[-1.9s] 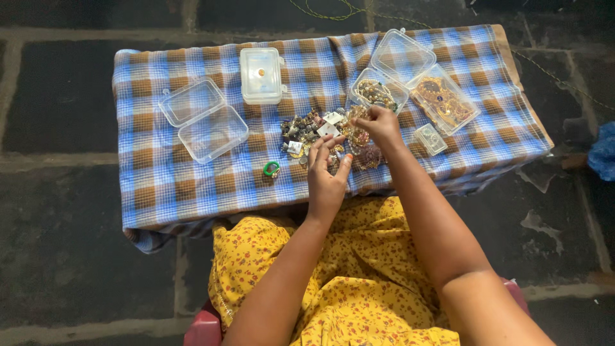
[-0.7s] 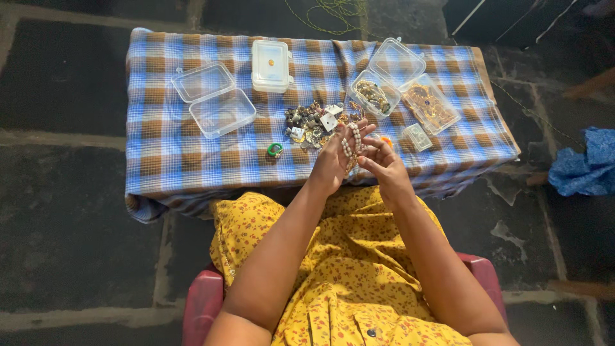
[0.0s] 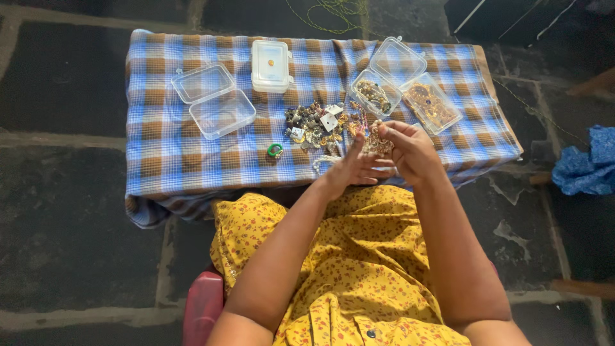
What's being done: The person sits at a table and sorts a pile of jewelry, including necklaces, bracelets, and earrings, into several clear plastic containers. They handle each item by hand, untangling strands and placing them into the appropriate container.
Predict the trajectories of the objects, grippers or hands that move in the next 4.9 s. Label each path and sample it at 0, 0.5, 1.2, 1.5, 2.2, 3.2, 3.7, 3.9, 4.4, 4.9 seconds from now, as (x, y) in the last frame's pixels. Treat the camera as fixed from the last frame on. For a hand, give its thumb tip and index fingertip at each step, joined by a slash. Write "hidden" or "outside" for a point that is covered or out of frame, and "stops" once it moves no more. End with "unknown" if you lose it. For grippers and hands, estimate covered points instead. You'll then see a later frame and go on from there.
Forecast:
white pearl necklace with gold pendant: (370, 147) (376, 143) (362, 141) (363, 147) (365, 144) (352, 154) (342, 149) (336, 156) (344, 155) (346, 156)
left hand: (357, 137)/(383, 151) (362, 132)/(383, 127) (324, 118)/(346, 104) (322, 116)/(335, 104) (345, 135)/(360, 152) (312, 118)/(326, 117) (309, 116)/(323, 116) (323, 127)/(336, 129) (345, 154)/(338, 165) (334, 164)/(330, 167)
right hand: (385, 125)/(379, 128) (377, 135)/(377, 133) (403, 150)/(402, 156) (414, 156)/(412, 161) (387, 125)/(389, 131) (407, 172)/(404, 174) (383, 161)/(382, 162) (366, 160)/(371, 155) (348, 145)/(344, 141) (342, 150)/(340, 147)

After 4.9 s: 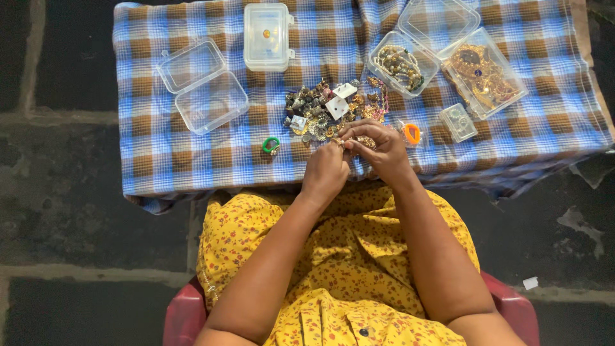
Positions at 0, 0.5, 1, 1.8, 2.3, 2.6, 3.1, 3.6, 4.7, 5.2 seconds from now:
white pearl necklace with gold pendant: (356, 145) (351, 148) (352, 148) (349, 147) (348, 148) (348, 147) (348, 146) (346, 147) stops
left hand: (343, 152)/(340, 154) (347, 132)/(350, 124) (344, 132)/(344, 130) (324, 123)/(330, 115) (328, 127)/(332, 116) (328, 124)/(329, 114) (324, 119)/(325, 116) (323, 118)/(323, 115) (341, 130)/(344, 122) (342, 133)/(343, 128)
right hand: (347, 143)/(345, 139) (361, 129)/(358, 123) (363, 127)/(361, 123) (367, 125)/(365, 122) (365, 125)/(363, 121) (365, 125)/(363, 121) (365, 127)/(361, 122) (363, 128)/(364, 119) (360, 131)/(363, 124) (360, 132)/(360, 125)

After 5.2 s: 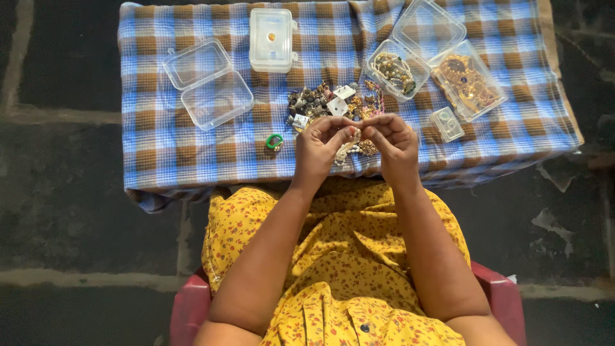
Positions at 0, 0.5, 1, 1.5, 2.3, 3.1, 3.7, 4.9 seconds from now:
white pearl necklace with gold pendant: (353, 146) (351, 160) (371, 183) (357, 173) (352, 174) (380, 203) (390, 188) (423, 54)
left hand: (352, 129)/(353, 125) (360, 134)/(358, 131) (392, 110)/(390, 112) (362, 100)/(353, 101) (260, 108)/(258, 113) (442, 144)/(438, 137) (409, 135)/(408, 133) (377, 102)/(375, 85)
right hand: (369, 129)/(369, 123) (353, 157)/(348, 135) (361, 175)/(352, 168) (363, 194)/(357, 180) (417, 178)/(424, 156) (374, 166)/(338, 172) (403, 158)/(375, 141) (413, 55)/(412, 45)

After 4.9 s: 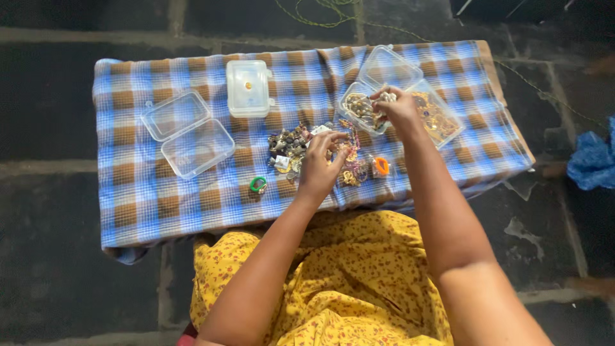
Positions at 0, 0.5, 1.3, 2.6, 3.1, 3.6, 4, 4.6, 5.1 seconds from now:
white pearl necklace with gold pendant: (382, 106) (369, 113) (374, 108) stops
pink bead necklace with gold pendant: (353, 144) (353, 144) (353, 144) (364, 145) (345, 173) (351, 158) (329, 151) (342, 151) (344, 156)
left hand: (348, 151)/(345, 136) (344, 144)/(340, 130) (342, 143)/(339, 132) (340, 143)/(361, 150) (347, 144)/(354, 134) (340, 143)/(349, 144) (317, 136)/(318, 145) (345, 158)/(336, 164) (347, 153)/(345, 144)
right hand: (374, 105)/(373, 96) (367, 107)/(364, 100) (371, 115)/(373, 114) (375, 136)/(368, 137) (351, 212)/(350, 209) (361, 149)/(361, 143) (351, 159)/(351, 149) (351, 143)/(348, 134) (351, 152)/(356, 133)

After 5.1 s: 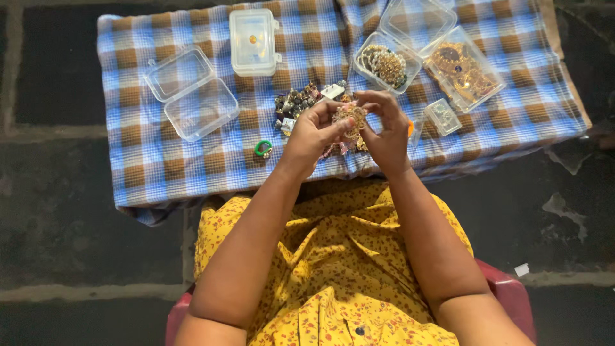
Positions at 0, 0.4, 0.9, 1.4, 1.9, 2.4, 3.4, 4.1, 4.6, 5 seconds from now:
pink bead necklace with gold pendant: (348, 123) (364, 147) (356, 183) (342, 186) (359, 186) (354, 182) (349, 214) (344, 204) (355, 202) (353, 160)
left hand: (349, 119)/(349, 110) (362, 148)/(363, 132) (318, 172)/(315, 156) (272, 172)/(269, 163) (291, 174)/(285, 165) (328, 180)/(315, 158) (360, 183)/(367, 169) (368, 169)/(374, 154) (346, 136)/(355, 122) (323, 78)/(332, 73)
right hand: (354, 119)/(360, 97) (380, 150)/(367, 139) (395, 178)/(385, 183) (433, 187)/(423, 185) (482, 173)/(467, 161) (401, 187)/(383, 174) (373, 173)/(359, 158) (381, 161)/(363, 130) (357, 190)/(341, 188) (362, 153)/(348, 158)

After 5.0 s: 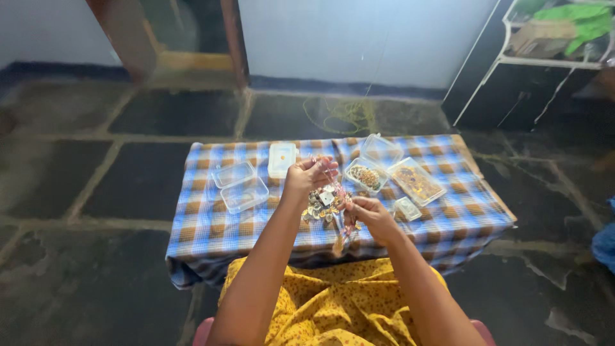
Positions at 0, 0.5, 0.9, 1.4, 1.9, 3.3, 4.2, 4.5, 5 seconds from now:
left hand: (324, 159)/(330, 160) (329, 167)/(334, 167) (340, 187)/(343, 189) (340, 192)/(343, 195) (338, 191)/(344, 192) (338, 196)/(338, 197) (338, 187)/(337, 189) stops
right hand: (348, 206)/(340, 212) (343, 190)/(340, 185) (345, 183)/(343, 182) (346, 193)/(340, 184) (341, 192)/(341, 187) (343, 194)/(343, 191) (353, 188)/(345, 185) (353, 184)/(350, 180) (351, 184)/(350, 183)

